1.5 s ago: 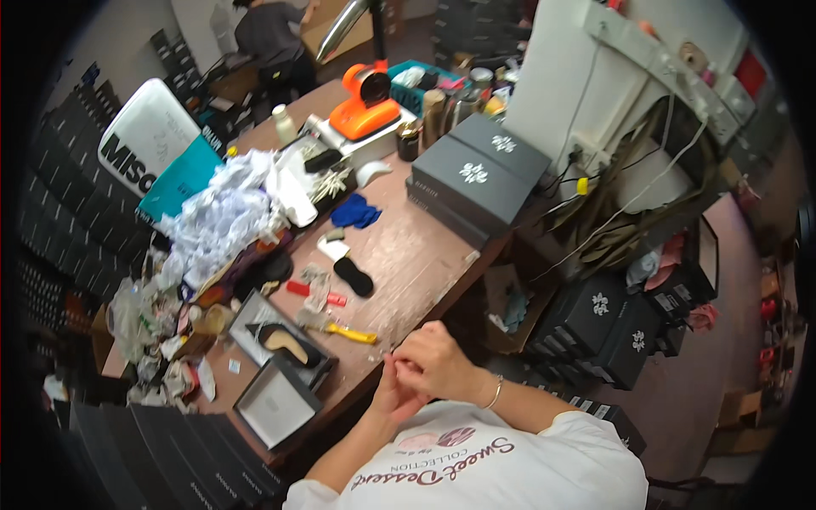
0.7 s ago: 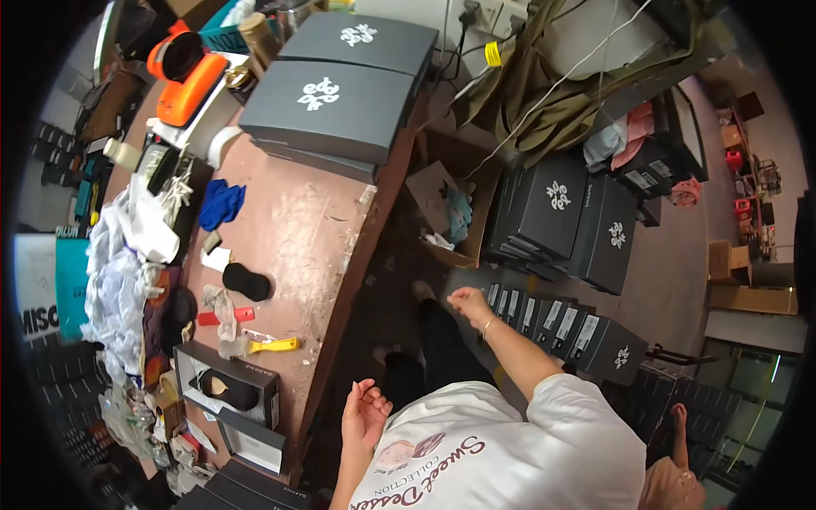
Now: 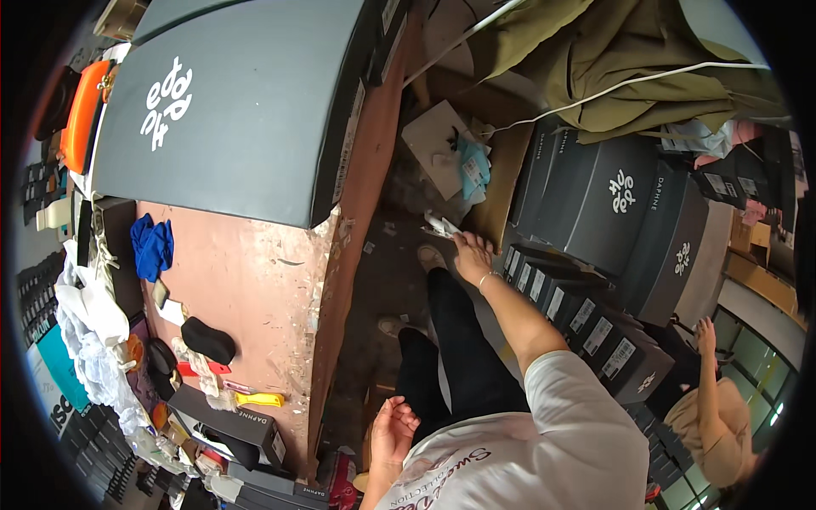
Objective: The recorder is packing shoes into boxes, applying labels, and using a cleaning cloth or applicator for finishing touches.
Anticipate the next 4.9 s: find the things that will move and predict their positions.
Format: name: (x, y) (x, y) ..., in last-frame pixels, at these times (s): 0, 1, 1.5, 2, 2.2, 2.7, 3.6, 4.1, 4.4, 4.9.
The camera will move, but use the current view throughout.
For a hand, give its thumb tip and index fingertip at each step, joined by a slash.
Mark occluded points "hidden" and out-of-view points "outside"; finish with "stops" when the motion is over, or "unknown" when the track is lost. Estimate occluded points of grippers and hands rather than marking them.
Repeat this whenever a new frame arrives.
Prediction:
gray shoebox lid: (259, 486) (259, 486) (259, 486) (259, 486) (259, 486) (259, 486) (259, 486) (258, 483) (261, 469) (241, 496)
left hand: (384, 402)/(399, 401) (378, 399)/(392, 397) (374, 400)/(388, 397) (390, 410)/(403, 411) (371, 425)/(387, 429) (359, 467)/(369, 464) (208, 466)/(211, 437) (281, 484)/(266, 480) (295, 468)/(282, 463) (263, 509)/(263, 506)
right hand: (460, 257)/(457, 236) (478, 269)/(474, 244) (473, 258)/(472, 258) (475, 271)/(477, 274) (472, 315)/(487, 306) (299, 424)/(310, 420) (243, 492)/(214, 475) (248, 376)/(251, 369) (203, 346)/(199, 338) (184, 342)/(185, 335)

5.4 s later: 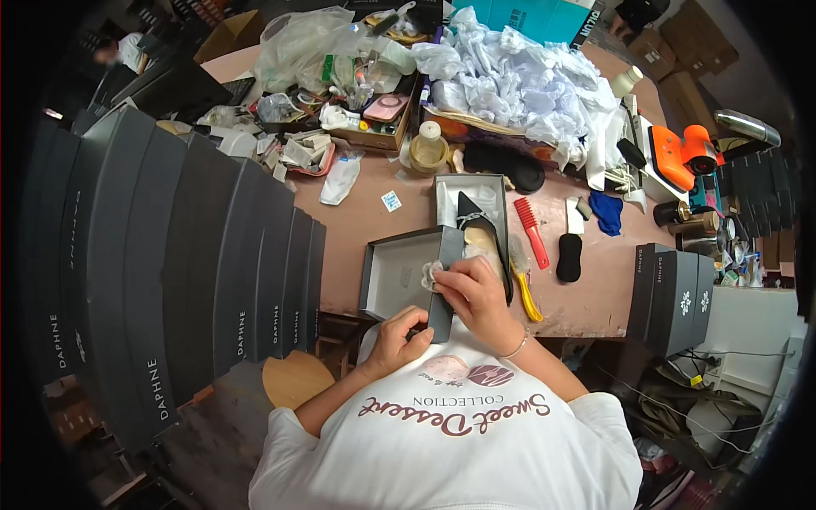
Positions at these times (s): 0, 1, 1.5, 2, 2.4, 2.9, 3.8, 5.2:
gray shoebox lid: (411, 278) (420, 282) (421, 279) (421, 279) (414, 279) (418, 271) (418, 270) (428, 284)
small stained cleaning cloth: (432, 274) (441, 272) (438, 280) (439, 269) (442, 238) (455, 182) (495, 136) hidden
clear bottle of yellowish liquid: (428, 149) (428, 149) (428, 149) (428, 149) (428, 149) (428, 149) (451, 144) (418, 150)
left hand: (429, 334)/(424, 325) (432, 334)/(434, 302) (435, 335)/(436, 302) (434, 335)/(436, 301) (435, 336)/(439, 305) (426, 326)/(429, 297) (426, 326)/(431, 298) (448, 338)/(455, 301)
right hand: (449, 289)/(447, 276) (456, 287)/(454, 274) (449, 290)/(451, 275) (443, 293)/(441, 275) (444, 272)/(438, 263) (465, 157)/(465, 149) (483, 142)/(498, 126) (463, 289)/(456, 277)

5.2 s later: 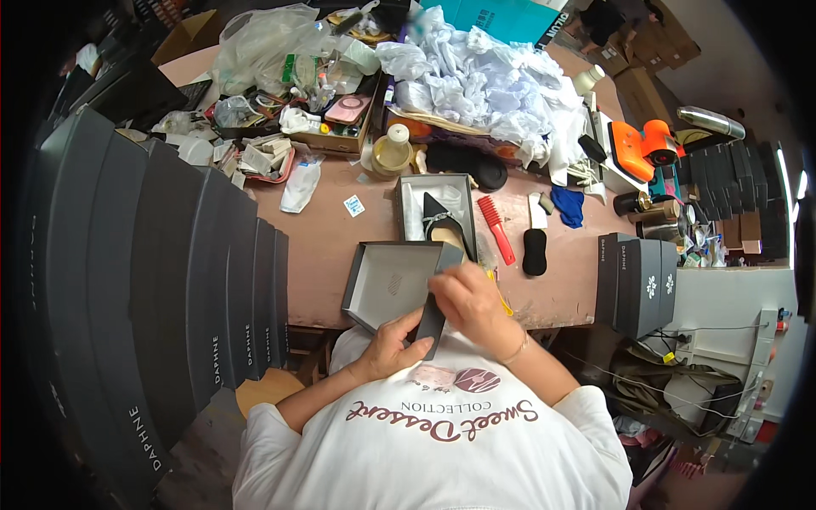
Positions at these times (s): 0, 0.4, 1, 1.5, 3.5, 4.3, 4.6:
gray shoebox lid: (402, 288) (397, 284) (397, 286) (399, 286) (388, 289) (401, 290) (377, 308)
small stained cleaning cloth: hidden (442, 252) hidden hidden (420, 285) (416, 229) (394, 272)
left hand: (428, 342)/(431, 303) (426, 342)/(429, 311) (424, 338)/(429, 307) (427, 342)/(431, 311) (367, 332)/(421, 312) (369, 341)/(408, 309) (404, 345)/(382, 319)
right hand: (441, 291)/(434, 281) (443, 285)/(437, 276) (432, 300)/(422, 291) (435, 309)/(426, 301) (430, 306)/(414, 294) (420, 223)/(414, 222) (398, 260)/(389, 255)

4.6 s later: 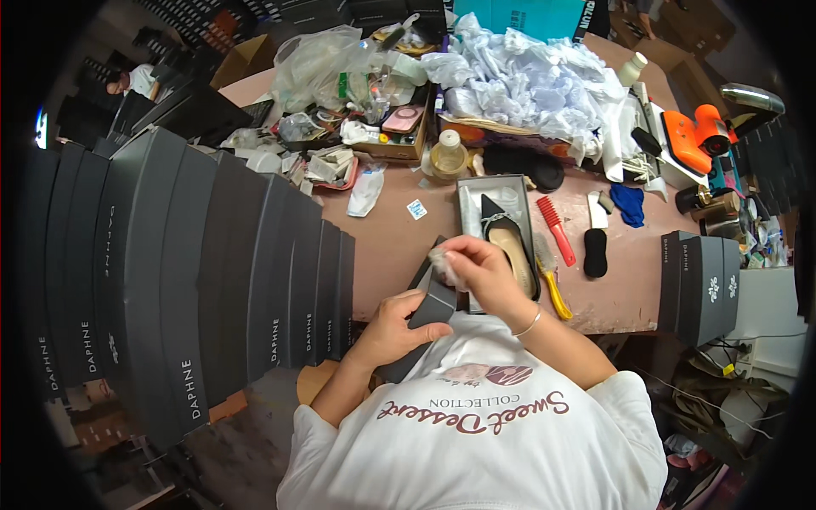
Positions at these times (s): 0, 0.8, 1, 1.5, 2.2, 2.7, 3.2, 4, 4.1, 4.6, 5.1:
gray shoebox lid: (427, 300) (432, 295) (432, 292) (397, 283) (423, 273) (430, 259) (429, 266) (392, 248) stops
black pointed shoe: (507, 245) (507, 245) (507, 245) (507, 245) (507, 245) (507, 245) (507, 245) (507, 245) (507, 245) (592, 257) (620, 276)
small stained cleaning cloth: (444, 265) (451, 308) (453, 319) (469, 271) hidden hidden (473, 224) (566, 195) stops
left hand: (449, 335)/(432, 310) (456, 364)/(453, 344) (455, 362)/(454, 340) (353, 242)/(373, 243) (396, 233)/(420, 239) (441, 326)/(430, 310) (448, 329)/(440, 313) (398, 313)/(397, 295) (422, 306)/(420, 296) (501, 290)/(495, 278) (487, 285)/(489, 267)
right hand: (447, 254)/(440, 250) (444, 293)/(443, 288) (455, 319)/(451, 310) (467, 273)/(466, 270) (428, 306)/(420, 302) (433, 312)/(424, 302) (474, 213)/(476, 207) (571, 185)/(576, 177) (559, 202)/(567, 187) (588, 309)/(597, 301) (500, 286)/(492, 239)

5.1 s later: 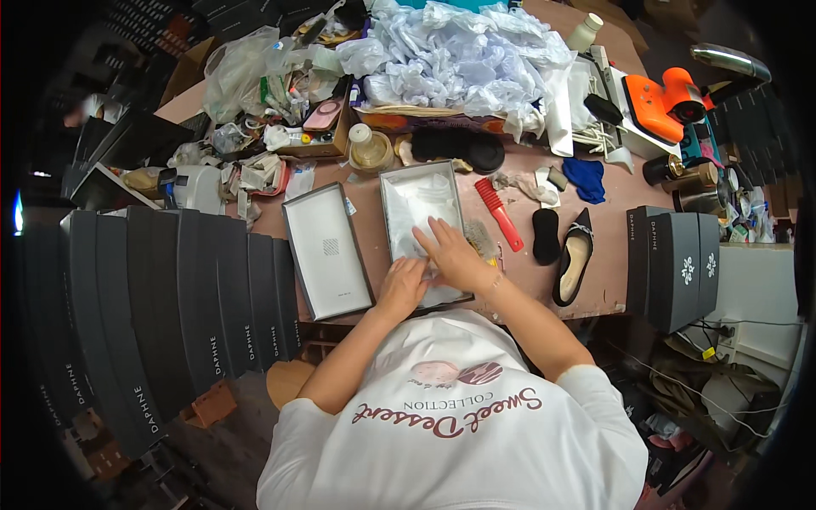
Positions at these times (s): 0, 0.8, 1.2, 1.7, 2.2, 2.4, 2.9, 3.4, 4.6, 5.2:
black pointed shoe: (574, 258) (574, 258) (574, 258) (574, 258) (502, 269) (466, 272) (410, 302) (357, 255) (324, 266) (376, 293)
white plastic toe insert: hidden hidden (450, 243) (588, 276) (520, 296) (476, 259) (409, 238) (350, 220) (312, 239) (362, 260)
translucent white shoe bag: (421, 219) (468, 190) (521, 205) stops
crumpled white tissue wad: hidden hidden hidden hidden hidden hidden hidden hidden (510, 200) (369, 268)
left hand: (425, 281)/(425, 261) (420, 221)/(423, 204) (456, 226)/(458, 245) (535, 255)/(524, 268) (498, 228)/(525, 248) (450, 230)/(481, 241) (384, 263)/(416, 252) (321, 233)/(369, 230) (297, 246)/(324, 242) (352, 268)/(380, 265)
right hand: (439, 281)/(423, 234) (505, 205)/(509, 175) (458, 250)/(462, 200) (583, 273)/(580, 268) (523, 299)/(519, 287) (485, 274)/(491, 260) (386, 247)/(366, 202) (457, 244)/(451, 227) (504, 209)/(506, 198) (369, 290)/(374, 277)

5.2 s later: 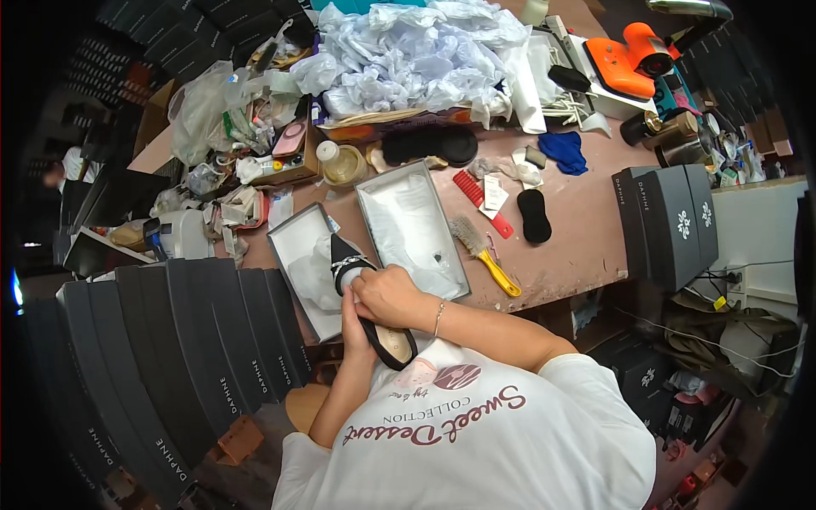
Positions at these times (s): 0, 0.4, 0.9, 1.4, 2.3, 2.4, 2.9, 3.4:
black pointed shoe: (371, 306) (370, 289) (338, 275) (302, 269) (302, 269) (302, 269) (302, 269) hidden
crumpled white tissue wad: (358, 283) (355, 269) (327, 248) (294, 251) (294, 251) (294, 251) hidden hidden
white foam wrapping sheet: (409, 232) (409, 232) (409, 232) (402, 241) (396, 250) (395, 253) (316, 253) (325, 250)
translucent white shoe bag: hidden hidden hidden hidden (433, 248) (434, 247) (394, 245) (500, 198)
left hand: (342, 287)/(370, 279) (324, 279)/(379, 267) (311, 261)/(333, 256) (401, 283)/(388, 262) (387, 289)/(386, 279) (370, 287)/(368, 276) (353, 322)/(348, 295) (408, 263)/(405, 252)
right hand: (362, 305)/(365, 292) (369, 288)/(368, 260) (385, 266)/(385, 213) (412, 293)/(411, 278) (410, 297)/(410, 286) (409, 286)/(409, 278) (407, 279)/(415, 268) (500, 206)/(507, 203)

